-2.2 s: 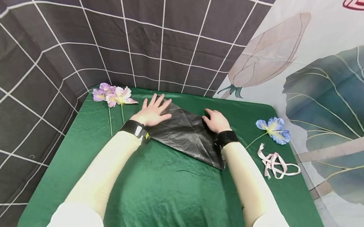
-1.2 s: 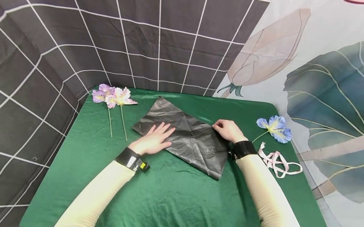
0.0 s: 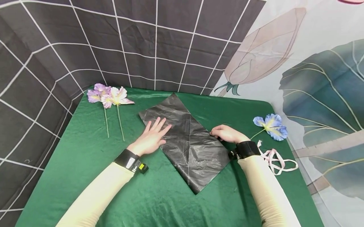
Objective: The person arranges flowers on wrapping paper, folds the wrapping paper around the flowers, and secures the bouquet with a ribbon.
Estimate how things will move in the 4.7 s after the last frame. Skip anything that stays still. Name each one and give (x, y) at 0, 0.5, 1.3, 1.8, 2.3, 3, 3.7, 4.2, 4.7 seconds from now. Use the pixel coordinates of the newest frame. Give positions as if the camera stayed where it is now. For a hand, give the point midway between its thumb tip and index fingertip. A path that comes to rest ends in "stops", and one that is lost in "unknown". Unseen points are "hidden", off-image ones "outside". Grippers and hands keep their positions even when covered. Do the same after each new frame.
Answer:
black wrapping paper: (185, 139) (186, 139) (183, 137) (180, 136) (188, 131) (181, 132) (177, 136) (178, 136) (178, 133)
left hand: (170, 134) (170, 132) (191, 130) (199, 129) (181, 127) (158, 146) (155, 140) (167, 134) (169, 134)
right hand: (215, 135) (212, 136) (206, 133) (204, 131) (213, 125) (222, 125) (221, 125) (219, 124) (222, 120)

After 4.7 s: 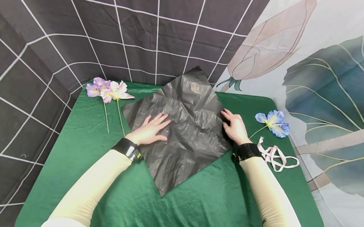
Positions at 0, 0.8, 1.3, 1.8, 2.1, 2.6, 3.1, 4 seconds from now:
left hand: (170, 130) (176, 126) (188, 115) (179, 115) (162, 128) (159, 128) (159, 129) unknown

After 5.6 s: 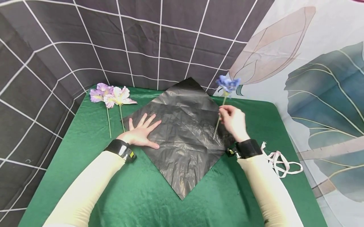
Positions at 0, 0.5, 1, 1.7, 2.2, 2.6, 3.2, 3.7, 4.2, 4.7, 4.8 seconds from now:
blue artificial flower: (226, 94) (201, 101) (197, 104) (196, 106) (196, 106) (195, 106) (196, 106) (197, 106) (199, 99) stops
right hand: (223, 108) (203, 113) (199, 117) (198, 118) (198, 118) (199, 118) (200, 117) (199, 119) (201, 112) stops

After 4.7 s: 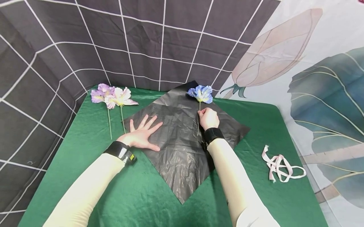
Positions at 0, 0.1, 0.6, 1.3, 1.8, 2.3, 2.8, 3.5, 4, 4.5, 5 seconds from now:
right hand: (202, 113) (202, 113) (202, 113) (203, 113) (202, 113) (204, 112) (206, 111) (210, 132) (210, 139) stops

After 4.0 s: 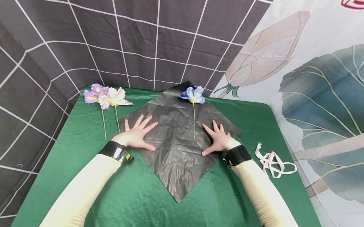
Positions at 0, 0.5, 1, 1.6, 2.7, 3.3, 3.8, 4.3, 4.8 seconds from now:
pink and white artificial flower: (115, 104) (115, 104) (115, 104) (115, 104) (115, 104) (117, 104) (136, 96) (166, 99) (176, 98)

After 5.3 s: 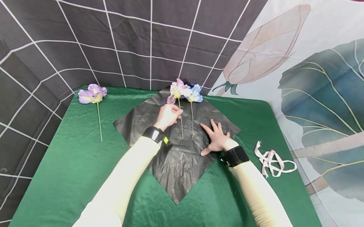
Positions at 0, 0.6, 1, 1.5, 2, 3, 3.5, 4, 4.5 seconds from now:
left hand: (184, 112) (186, 112) (186, 113) (184, 112) (182, 111) (154, 109) (142, 105) (118, 105) (99, 115)

